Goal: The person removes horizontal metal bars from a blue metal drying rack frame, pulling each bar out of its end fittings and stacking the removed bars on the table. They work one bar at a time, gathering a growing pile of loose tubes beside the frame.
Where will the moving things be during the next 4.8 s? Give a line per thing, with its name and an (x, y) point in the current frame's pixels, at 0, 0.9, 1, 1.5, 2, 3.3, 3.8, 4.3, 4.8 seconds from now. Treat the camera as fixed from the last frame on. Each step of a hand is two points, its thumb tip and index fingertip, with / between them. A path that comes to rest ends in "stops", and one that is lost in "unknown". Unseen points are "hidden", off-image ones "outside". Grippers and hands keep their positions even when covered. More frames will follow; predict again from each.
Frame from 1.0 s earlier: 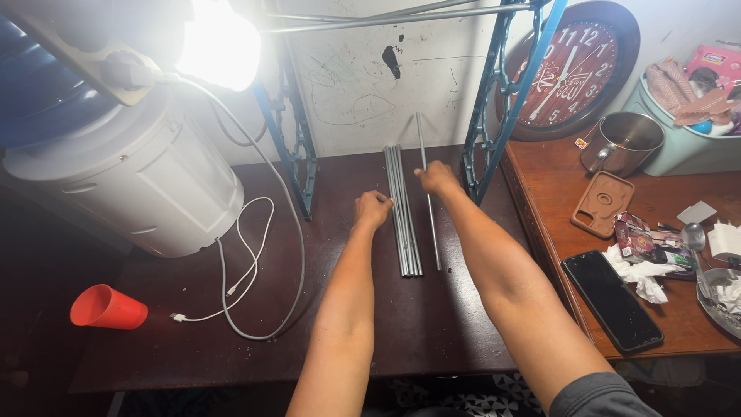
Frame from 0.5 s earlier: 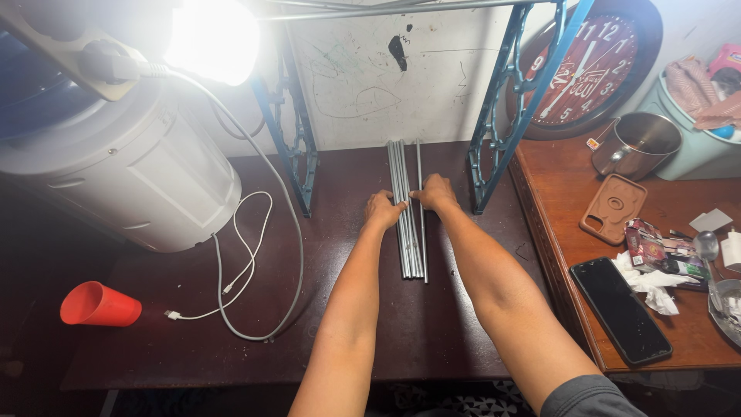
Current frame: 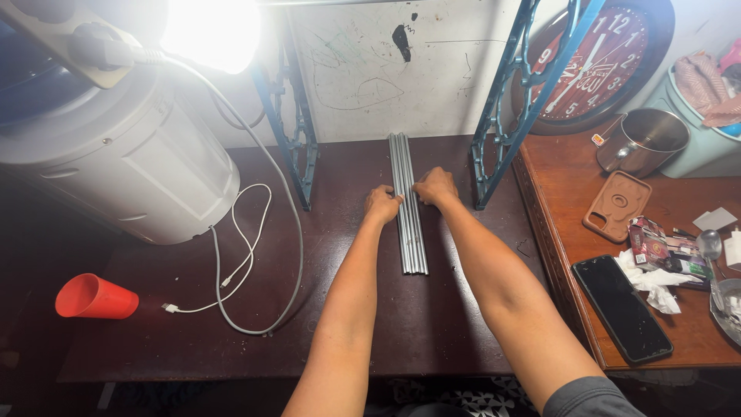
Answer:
straight silver metal tube: (324, 2) (324, 2) (324, 2) (324, 2) outside outside outside outside outside
left hand: (403, 195)/(390, 188) (403, 193)/(387, 183) (403, 192)/(387, 182) (419, 139)/(412, 138) (522, 19)/(524, 1) outside outside outside outside
right hand: (412, 187)/(417, 187) (415, 186)/(418, 185) (418, 181)/(421, 176) (466, 99)/(467, 95) (544, 23)/outside (553, 8)/outside (550, 7)/outside (549, 12)/(536, 8) (549, 14)/outside

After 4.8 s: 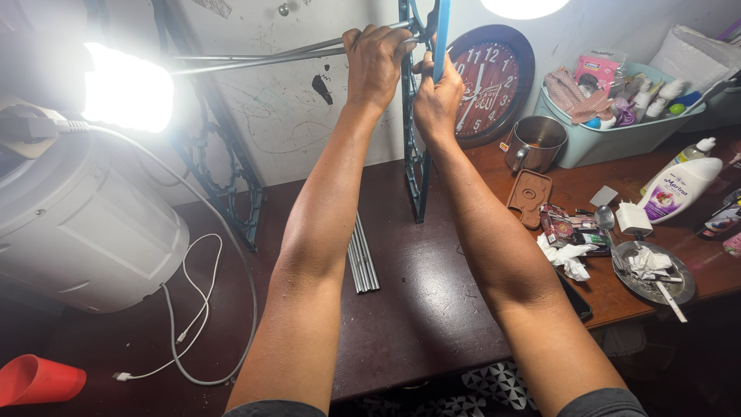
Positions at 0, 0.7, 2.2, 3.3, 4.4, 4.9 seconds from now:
straight silver metal tube: (295, 57) (299, 76) (310, 75) (318, 74) (313, 67) (337, 107)
left hand: (415, 42)/(410, 37) (400, 80)/(398, 75) (203, 92)/(210, 79) (203, 77)/(211, 76) (225, 80)/(228, 76) (284, 102)/(295, 104)
right hand: (428, 55)/(434, 34) (431, 67)/(441, 46) (314, 75)/(322, 73) (323, 74)/(328, 76) (332, 75)/(331, 64) (342, 122)/(346, 113)

